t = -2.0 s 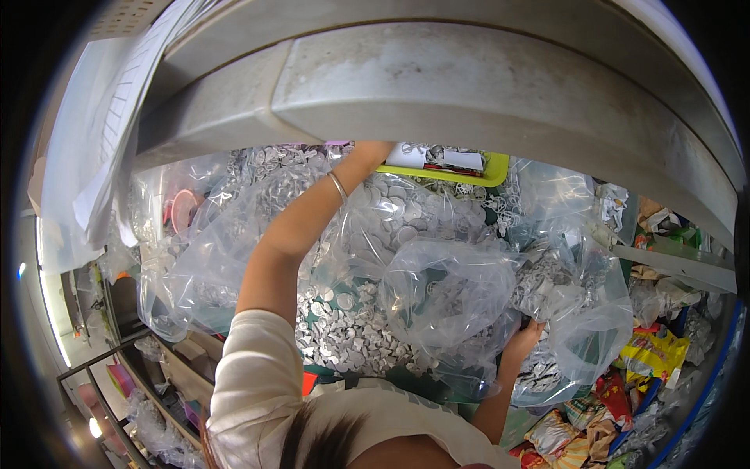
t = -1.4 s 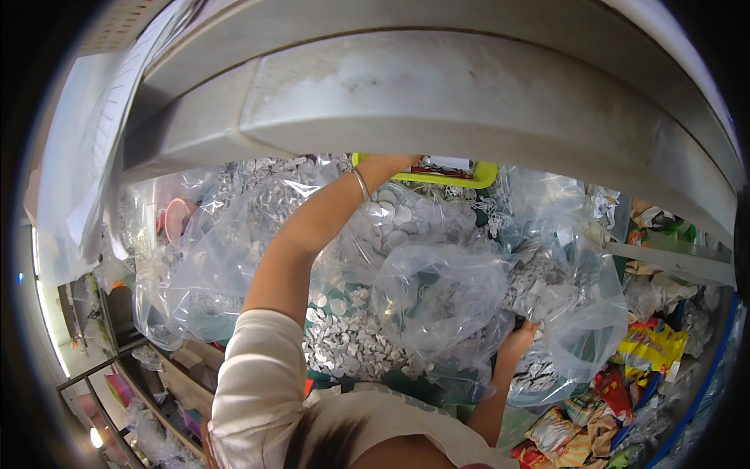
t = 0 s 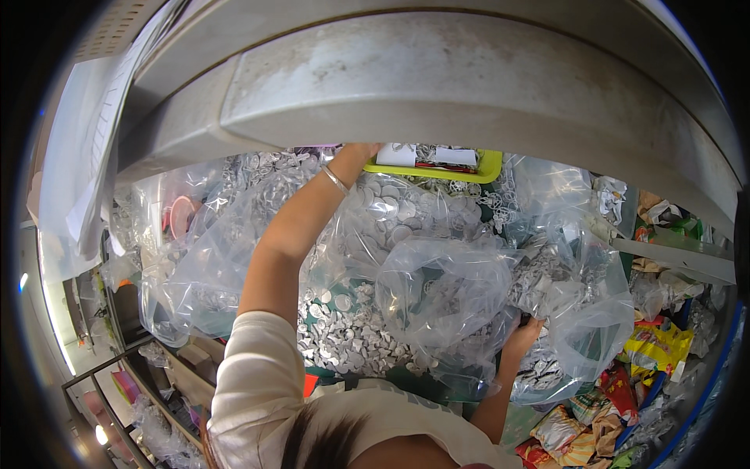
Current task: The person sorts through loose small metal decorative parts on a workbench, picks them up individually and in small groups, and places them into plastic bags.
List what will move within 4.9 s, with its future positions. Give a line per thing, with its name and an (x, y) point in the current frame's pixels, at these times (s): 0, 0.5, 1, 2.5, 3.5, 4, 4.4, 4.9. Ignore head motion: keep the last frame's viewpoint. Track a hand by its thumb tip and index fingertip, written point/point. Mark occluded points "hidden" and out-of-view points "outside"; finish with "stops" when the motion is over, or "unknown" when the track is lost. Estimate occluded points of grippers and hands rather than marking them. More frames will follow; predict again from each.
large clear plastic bag of metal discs: (443, 293) (443, 293) (443, 293) (433, 282) (397, 226) stops
left hand: (404, 112)/(396, 101) (435, 155)/(432, 141) (416, 123)/(411, 109) (425, 272)/(439, 250) (312, 382)/(317, 376) (316, 381)/(320, 373) (327, 380)/(326, 366) (337, 374)/(339, 361)
right hand: (521, 313)/(531, 309) (520, 314)/(532, 309) (521, 312)/(532, 311) (510, 322)/(520, 316) (525, 326)/(527, 312) (402, 367)/(404, 359) (345, 358)/(342, 342) (323, 340)/(318, 326)

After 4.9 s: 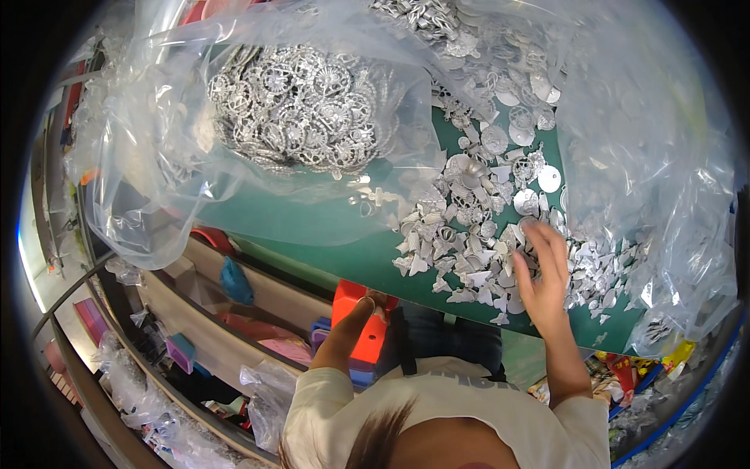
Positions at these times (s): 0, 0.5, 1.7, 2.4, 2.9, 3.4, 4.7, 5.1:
small round metal charm: hidden (501, 196) (612, 305) hidden hidden hidden hidden hidden
red plastic stool: (357, 319) (362, 313) hidden hidden hidden hidden (361, 296) (361, 308)
left hand: (384, 300)/(387, 282) (395, 295)/(395, 278) (401, 271)/(399, 260) (395, 286)/(389, 276) (382, 274)/(377, 270) (385, 287)/(389, 282) (381, 289)/(385, 279) (381, 282)/(381, 274)
right hand: (514, 258)/(524, 232) (517, 193)/(506, 183) (611, 306)/(619, 303) (670, 263)/(676, 262) (665, 245)/(667, 247) (663, 259)/(670, 262) (676, 297)/(679, 292) (524, 310)/(537, 292)

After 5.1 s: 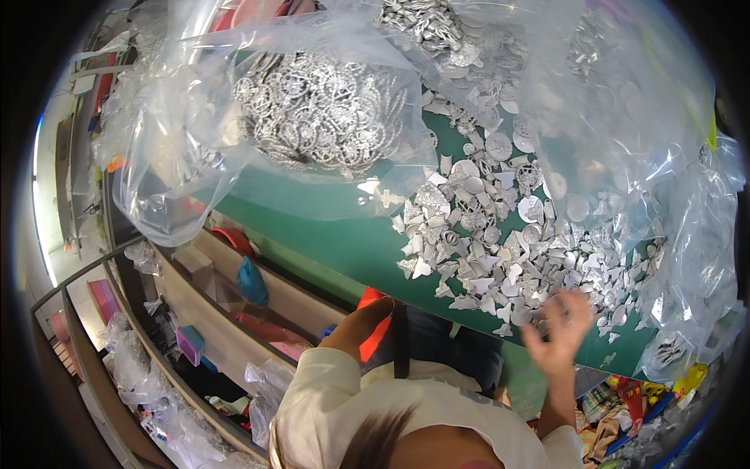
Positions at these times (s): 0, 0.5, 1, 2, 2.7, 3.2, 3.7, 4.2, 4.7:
pointed silver pendant: hidden hidden hidden (542, 300) (473, 338) hidden hidden hidden (456, 312)
red plastic stool: (373, 319) (370, 317) (376, 290) (384, 266) stops
left hand: (394, 294)/(396, 286) (399, 287)/(399, 281) (401, 258)/(403, 254) (460, 328)/(475, 307) (490, 326)/(495, 331) outside (254, 465)/outside (467, 314)/(489, 293) (468, 309)/(482, 298)
right hand: (529, 323)/(542, 304) (504, 318)/(505, 302) (539, 296)/(542, 282) (541, 301)/(547, 299) (568, 294)/(591, 282) (515, 298)/(533, 287) (516, 276)/(548, 260) (584, 284)/(603, 271) (502, 299)/(516, 280)

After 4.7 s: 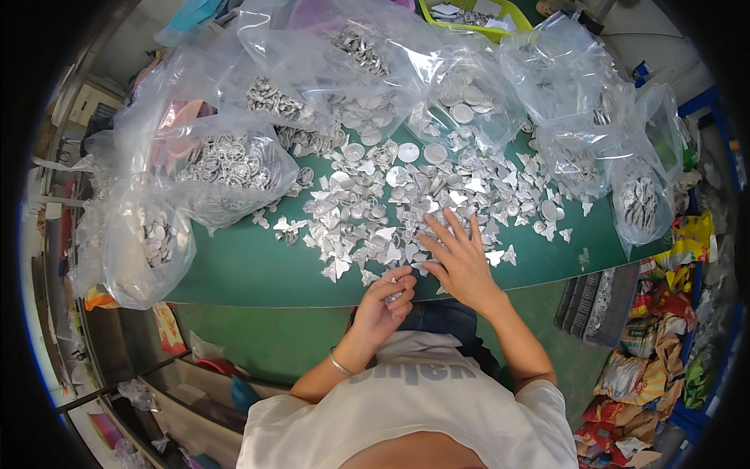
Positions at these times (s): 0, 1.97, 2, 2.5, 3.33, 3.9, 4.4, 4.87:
pointed silver pendant: (393, 293) (351, 289) (351, 287) (341, 270) (312, 279) (316, 277) (289, 281) (295, 281)
round silver medallion: hidden hidden hidden (341, 252) (315, 262) (319, 258) (294, 257) (300, 260)
left hand: (401, 285)/(407, 269) (352, 268)/(360, 253) (351, 267)/(359, 250) (329, 245)/(336, 225) (296, 267)/(310, 232) (311, 259)/(316, 230) (278, 261)/(290, 229) (295, 269)/(296, 233)
right hand: (429, 264)/(426, 239) (364, 154)/(365, 146) (364, 151)/(365, 146) (358, 161)/(357, 143) (364, 121)/(374, 85) (373, 112)/(377, 88) (373, 160)/(367, 140) (385, 208)/(375, 186)

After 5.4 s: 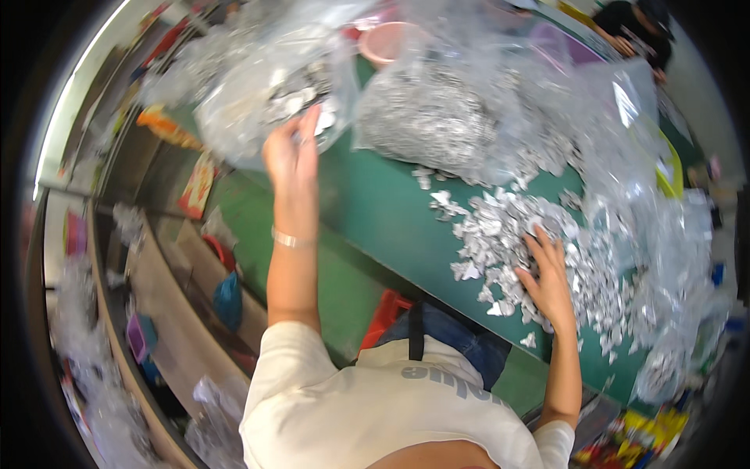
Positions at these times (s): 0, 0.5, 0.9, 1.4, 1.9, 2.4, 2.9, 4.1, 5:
pointed silver pendant: hidden hidden hidden hidden (478, 282) (473, 282) (480, 289) (508, 284) hidden
round silver medallion: hidden hidden (551, 252) (543, 266) (505, 279) (503, 276) (507, 282) hidden hidden
round silver medallion: hidden hidden hidden hidden hidden (533, 251) (515, 284) hidden hidden
left hand: (296, 118)/(292, 111) (487, 291)/(500, 284) (487, 288)/(499, 283) (496, 289)/(509, 283) (500, 283)/(498, 286) (494, 281)/(497, 290) (504, 287)/(506, 296) (506, 255)/(534, 254) (508, 280)/(519, 267)
right hand: (522, 272)/(531, 241) (541, 242)/(551, 223) (558, 262)/(557, 252) (555, 267)/(553, 263) (538, 265)/(543, 256) (544, 249)/(540, 247) (520, 277)/(521, 274) (498, 302)/(515, 280) (655, 369)/(664, 374)

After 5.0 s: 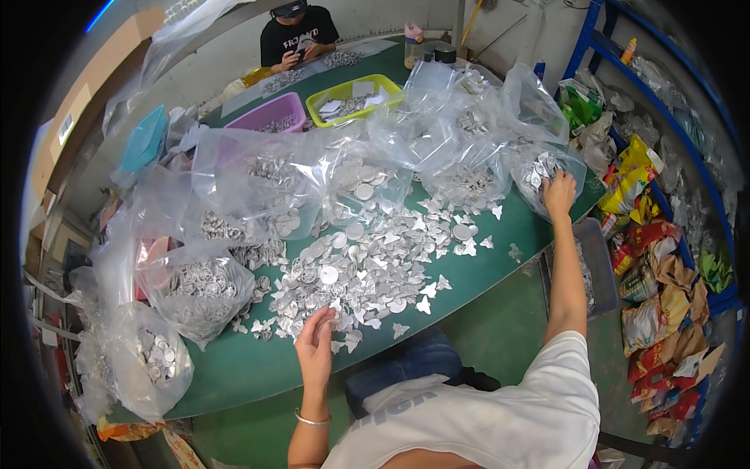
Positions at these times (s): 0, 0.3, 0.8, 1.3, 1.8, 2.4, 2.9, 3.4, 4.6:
left hand: (328, 325)/(327, 309) (462, 252)/(461, 232) (513, 165)/(508, 167) (519, 141)/(512, 132) (418, 276)/(413, 251) (182, 290)/(146, 295) (153, 267)/(125, 256) (164, 65)/(154, 43) (134, 288)/(124, 288)
right hand: (547, 181)/(558, 171) (575, 190)/(579, 190) (587, 178)/(585, 181) (592, 170)/(599, 161) (464, 221)/(457, 215) (254, 271)/(243, 260) (208, 14)/outside (213, 4)/(222, 7) (193, 128)/(166, 126)

